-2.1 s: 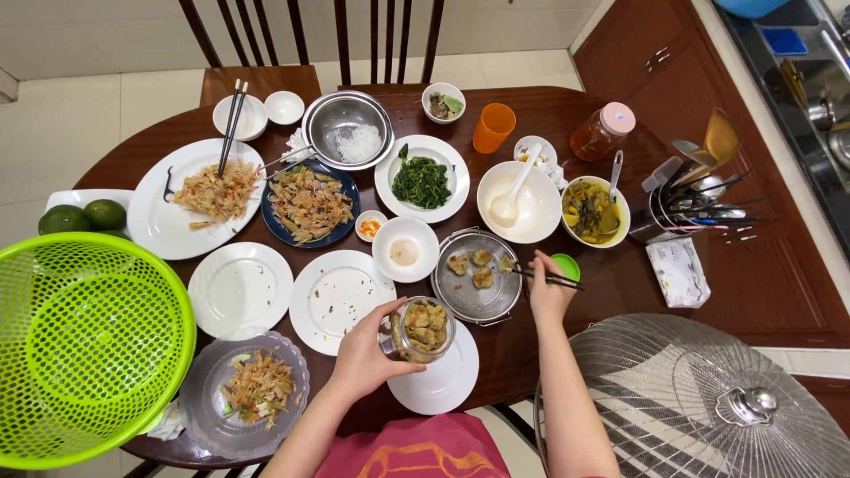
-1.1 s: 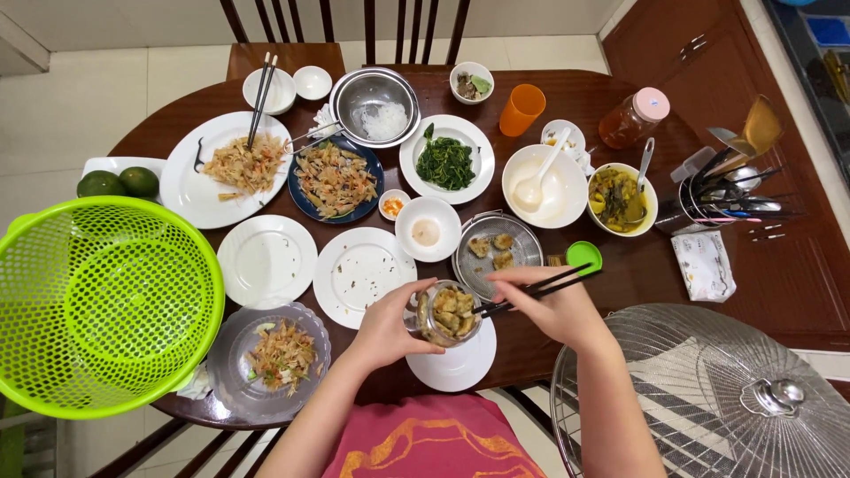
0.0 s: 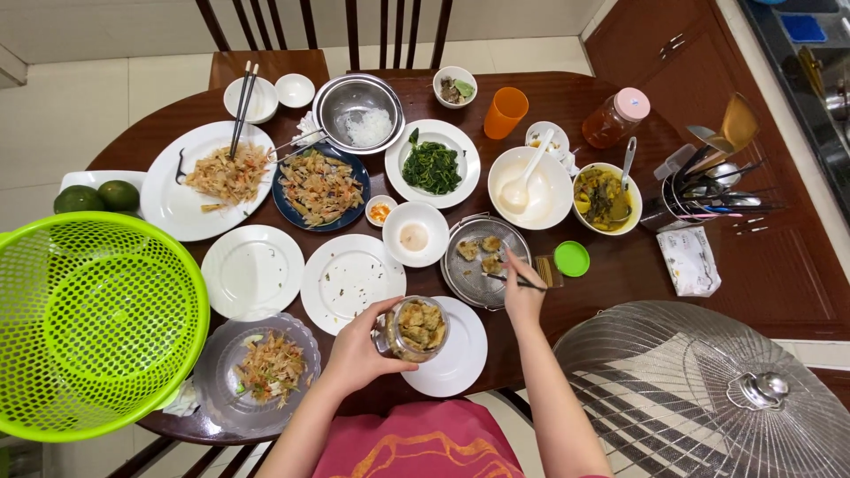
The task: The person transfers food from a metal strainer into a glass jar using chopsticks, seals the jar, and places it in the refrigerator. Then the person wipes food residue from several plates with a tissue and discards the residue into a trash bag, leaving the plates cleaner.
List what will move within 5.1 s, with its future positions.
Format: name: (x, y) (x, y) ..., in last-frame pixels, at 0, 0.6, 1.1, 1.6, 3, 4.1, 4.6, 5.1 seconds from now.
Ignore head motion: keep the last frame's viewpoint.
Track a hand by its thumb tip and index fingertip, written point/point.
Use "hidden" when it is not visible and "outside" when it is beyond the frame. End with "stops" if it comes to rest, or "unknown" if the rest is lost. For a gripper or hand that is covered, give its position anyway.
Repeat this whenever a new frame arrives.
pair of black chopsticks: (515, 280) (552, 277) (534, 269) (528, 267) (523, 300) (553, 282) (497, 268) (532, 257)
browned food piece: (491, 264) (504, 252) (492, 249) (479, 246) (433, 324) hidden hidden hidden
browned food piece: (467, 250) (467, 250) (467, 250) (467, 250) (467, 250) (467, 250) (467, 250) (478, 235)
left hand: (418, 372)/(400, 299) (417, 364)/(403, 298) (421, 357)/(407, 293) (422, 355)/(406, 292) (428, 358)/(407, 287) (418, 369)/(400, 297) (416, 362)/(396, 299) (418, 356)/(398, 294)
right hand: (510, 265)/(508, 247) (547, 259)/(547, 246) (529, 255)/(527, 245) (524, 253)/(520, 246) (511, 277)/(504, 267) (547, 263)/(544, 247) (479, 254)/(477, 241) (526, 239)/(527, 227)

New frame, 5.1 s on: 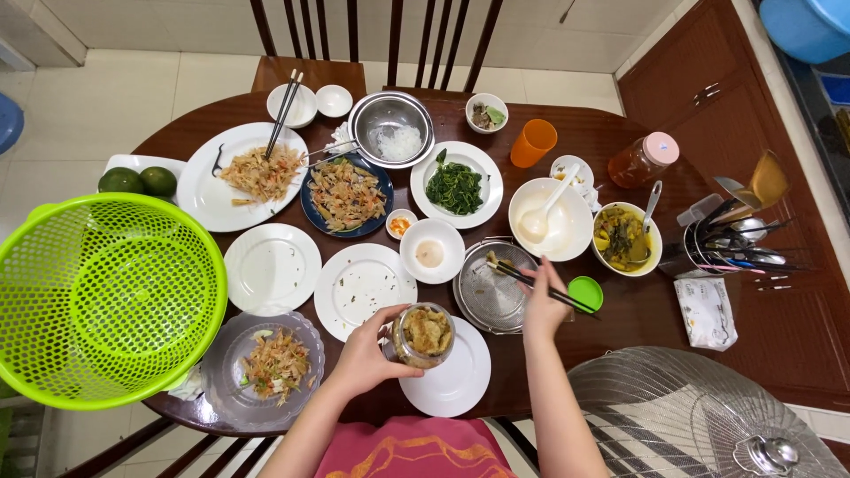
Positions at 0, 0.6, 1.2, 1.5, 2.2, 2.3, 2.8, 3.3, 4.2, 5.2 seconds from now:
clear glass jar: (420, 336) (425, 338) (427, 351) (426, 349) (428, 345) (428, 343) (418, 348) (416, 338) (405, 335) (375, 326)
pair of black chopsticks: (545, 288) (524, 325) (552, 343) (532, 368) (573, 337) (576, 319) (533, 293) (563, 297) (493, 363) (481, 357)
browned food piece: (493, 260) (438, 331) hidden hidden hidden hidden hidden hidden hidden hidden
browned food piece: (507, 266) (507, 266) (507, 266) (507, 266) (507, 266) (507, 266) (503, 267) (501, 264) (413, 321) hidden
left hand: (421, 373)/(409, 309) (425, 382)/(416, 305) (421, 397)/(419, 315) (422, 390)/(419, 314) (426, 387)/(419, 311) (426, 388)/(418, 312) (423, 390)/(406, 317) (421, 380)/(400, 310) (406, 376)/(394, 304) (383, 366)/(359, 299)
right hand: (541, 270)/(543, 258) (525, 300)/(517, 288) (555, 314)/(544, 297) (530, 338)/(516, 331) (579, 312)/(568, 302) (578, 297)/(573, 286) (520, 272)/(521, 262) (567, 277)/(566, 267) (508, 325)/(501, 312) (482, 326)/(476, 347)

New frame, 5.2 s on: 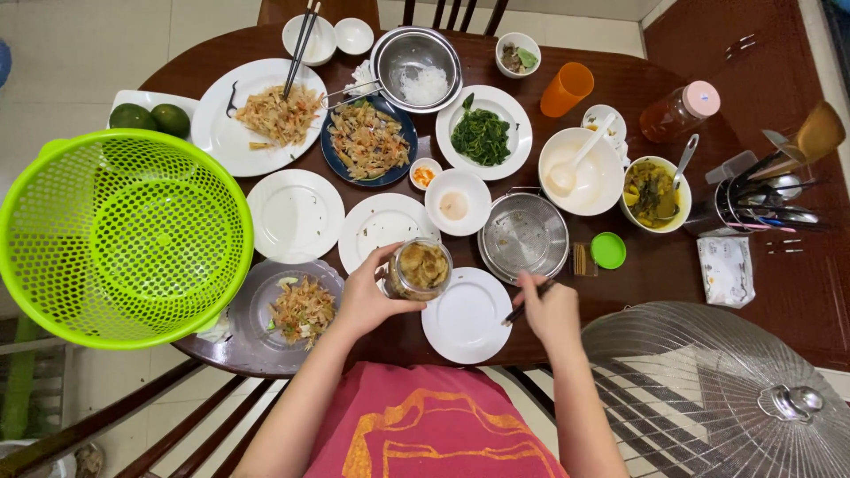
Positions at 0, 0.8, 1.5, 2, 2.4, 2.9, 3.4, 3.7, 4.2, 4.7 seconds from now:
clear glass jar: (417, 271) (390, 254) (424, 266) (470, 277) (477, 276) (491, 271) (502, 320) (517, 372) outside outside
green jar lid: (608, 251) (608, 251) (608, 251) (614, 239) (630, 243) (550, 286) (535, 331) (561, 382) outside outside
pair of black chopsticks: (529, 301) (460, 294) (487, 312) stops
left hand: (426, 310)/(399, 244) (404, 293)/(362, 230) (432, 305)/(398, 238) (475, 314)/(454, 250) (484, 312)/(463, 247) (503, 313)/(480, 236) (506, 371)/(509, 283) (515, 419)/(535, 329) outside/(564, 440) outside
right hand: (520, 274)/(512, 296) (460, 295)/(455, 277) (558, 268)/(559, 267) (595, 231)/(629, 248) (614, 232)/(649, 251) (530, 316)/(561, 241) (501, 348)/(530, 285) (532, 401)/(539, 336) outside outside

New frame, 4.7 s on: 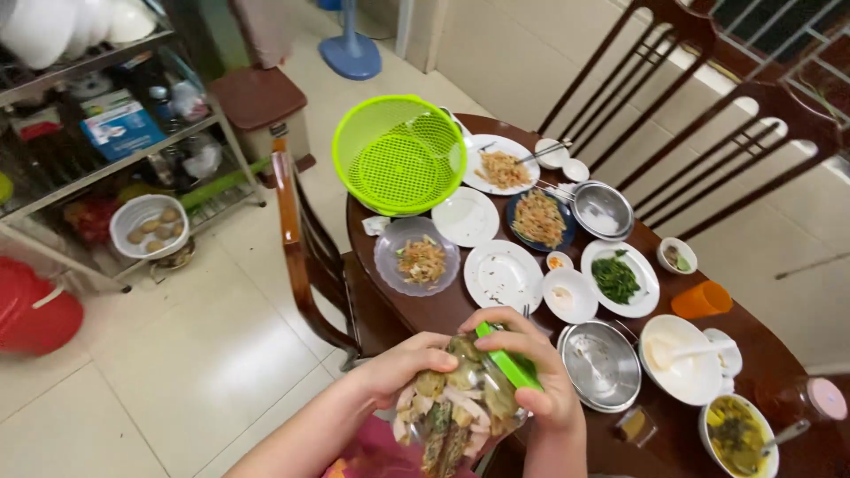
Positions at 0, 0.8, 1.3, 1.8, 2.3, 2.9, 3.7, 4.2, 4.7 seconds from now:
clear glass jar: (458, 402) outside outside outside outside hidden hidden hidden hidden
green jar lid: (509, 358) outside hidden hidden hidden hidden hidden hidden hidden
left hand: (457, 364)/(477, 365) outside outside outside unknown
right hand: (520, 392)/(474, 348) outside unknown

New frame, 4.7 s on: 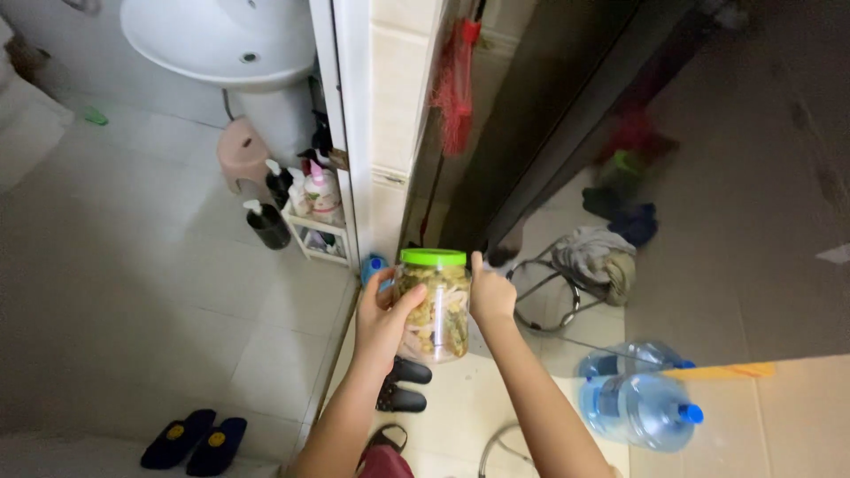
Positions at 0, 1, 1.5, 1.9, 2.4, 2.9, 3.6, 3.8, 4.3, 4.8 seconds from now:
clear glass jar: (433, 309) (522, 323) (611, 321) (849, 202) outside outside outside outside outside outside
green jar lid: (433, 258) (549, 272) (664, 301) outside outside outside outside outside outside outside
black refrigerator door: (677, 199) outside outside stops
left hand: (430, 286)/(402, 267) (521, 297)/(507, 265) (601, 352)/(594, 266) (628, 283)/(640, 226) (699, 247)/(709, 202) (755, 228)/(767, 191) outside (837, 206)/(845, 168) (814, 231)/(825, 193) (756, 255)/(778, 215)
right hand: (486, 283)/(477, 254) (478, 396)/(501, 365) (561, 339)/(604, 313) (801, 226)/(811, 192) outside outside outside outside outside outside

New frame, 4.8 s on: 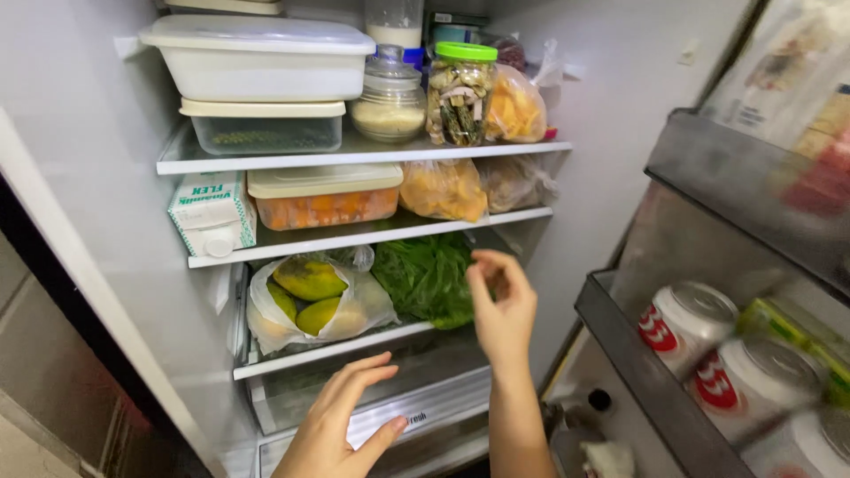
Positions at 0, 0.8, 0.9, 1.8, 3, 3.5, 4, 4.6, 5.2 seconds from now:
black refrigerator door: (730, 279) (730, 279) outside outside (401, 446) (401, 446) hidden hidden hidden
left hand: (401, 421)/(398, 371) outside outside unknown
right hand: (476, 268)/(475, 258) outside outside unknown

